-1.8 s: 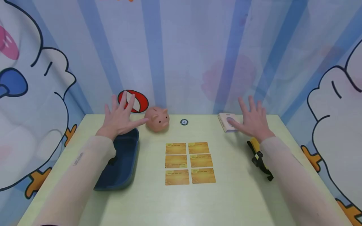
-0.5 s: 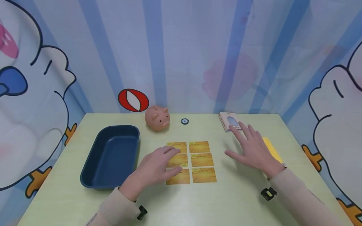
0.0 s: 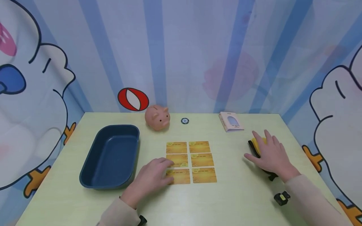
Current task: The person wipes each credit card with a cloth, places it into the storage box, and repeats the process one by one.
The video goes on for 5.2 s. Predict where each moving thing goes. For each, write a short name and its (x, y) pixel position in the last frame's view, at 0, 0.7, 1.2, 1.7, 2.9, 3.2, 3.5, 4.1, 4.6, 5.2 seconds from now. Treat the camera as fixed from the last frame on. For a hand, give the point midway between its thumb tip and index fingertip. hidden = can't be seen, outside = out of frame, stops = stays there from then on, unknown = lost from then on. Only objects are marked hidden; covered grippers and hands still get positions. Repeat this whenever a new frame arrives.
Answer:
yellow and black cloth: (259, 151) (259, 151) (261, 151) (261, 150) (257, 149) (256, 147) (254, 145) (249, 142) (241, 139) (221, 143)
gold credit card: (179, 176) (179, 176) (179, 176) (179, 176) (179, 177) (178, 176) (179, 178) (178, 173) (186, 163) (190, 153)
left hand: (174, 167) (173, 171) (174, 171) (174, 171) (174, 171) (174, 173) (175, 172) (175, 166) (181, 158) (185, 148)
right hand: (242, 140) (247, 145) (251, 147) (254, 146) (250, 144) (249, 142) (247, 141) (241, 137) (231, 134) (212, 134)

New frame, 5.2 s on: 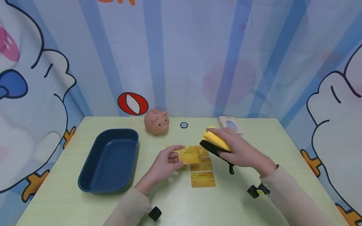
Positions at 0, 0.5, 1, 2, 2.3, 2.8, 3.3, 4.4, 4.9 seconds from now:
yellow and black cloth: (215, 143) (201, 151) (197, 150) (195, 149) (196, 148) (199, 147) (207, 146) (217, 143) (214, 142)
gold credit card: (188, 156) (183, 153) hidden hidden hidden (185, 150) (191, 151) (181, 152) (184, 147)
left hand: (184, 152) (188, 148) (191, 147) (188, 145) (186, 145) (185, 145) (183, 146) (175, 150) (179, 149)
right hand: (210, 138) (197, 146) (192, 149) (189, 149) (193, 146) (196, 145) (201, 143) (211, 139) (208, 138)

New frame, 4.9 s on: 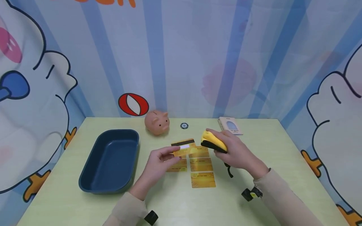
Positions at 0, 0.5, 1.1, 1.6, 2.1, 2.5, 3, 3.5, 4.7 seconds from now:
yellow and black cloth: (214, 143) (207, 142) (191, 148) (190, 148) (189, 147) (192, 145) (197, 144) (204, 144) (218, 143)
gold credit card: (184, 148) (187, 148) hidden hidden hidden (178, 147) (183, 148) (185, 150) (128, 137)
left hand: (179, 150) (179, 145) (184, 144) (183, 144) (181, 143) (179, 142) (177, 142) (176, 144) (124, 133)
right hand: (208, 138) (202, 138) (187, 145) (186, 147) (187, 146) (190, 144) (194, 143) (198, 144) (209, 144)

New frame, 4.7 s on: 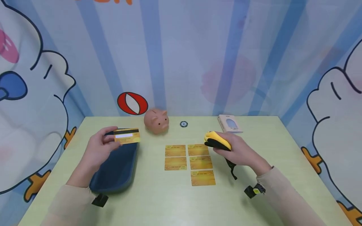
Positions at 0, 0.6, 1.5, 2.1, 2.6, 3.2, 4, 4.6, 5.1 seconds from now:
gold credit card: (127, 136) (118, 143) (120, 146) stops
left hand: (123, 132) (115, 139) (118, 143) (119, 143) (119, 144) (124, 130) (169, 157) stops

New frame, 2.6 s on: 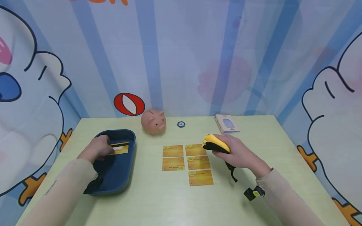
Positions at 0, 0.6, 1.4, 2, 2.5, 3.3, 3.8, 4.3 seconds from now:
left hand: (116, 145) (121, 131) (167, 158) (169, 157) (168, 158) (168, 159) stops

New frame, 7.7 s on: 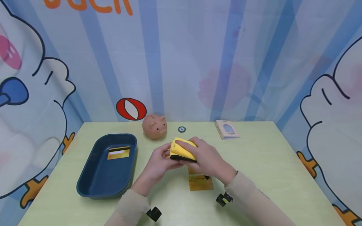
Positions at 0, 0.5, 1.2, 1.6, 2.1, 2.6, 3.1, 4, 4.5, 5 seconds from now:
yellow and black cloth: (184, 151) (184, 148) (188, 147) (194, 147) (204, 147) (206, 146) (207, 146) (205, 145) (196, 145) (183, 149)
gold credit card: (169, 154) (169, 150) (171, 149) (175, 148) (175, 149) (177, 153) (178, 151) (181, 150) (180, 151) hidden
left hand: (180, 147) (176, 143) (171, 143) (169, 142) (169, 145) (169, 147) (171, 149) (174, 150) (174, 146) (175, 147)
right hand: (178, 149) (179, 147) (185, 147) (191, 146) (199, 145) (202, 145) (202, 144) (201, 143) (191, 144) (179, 147)

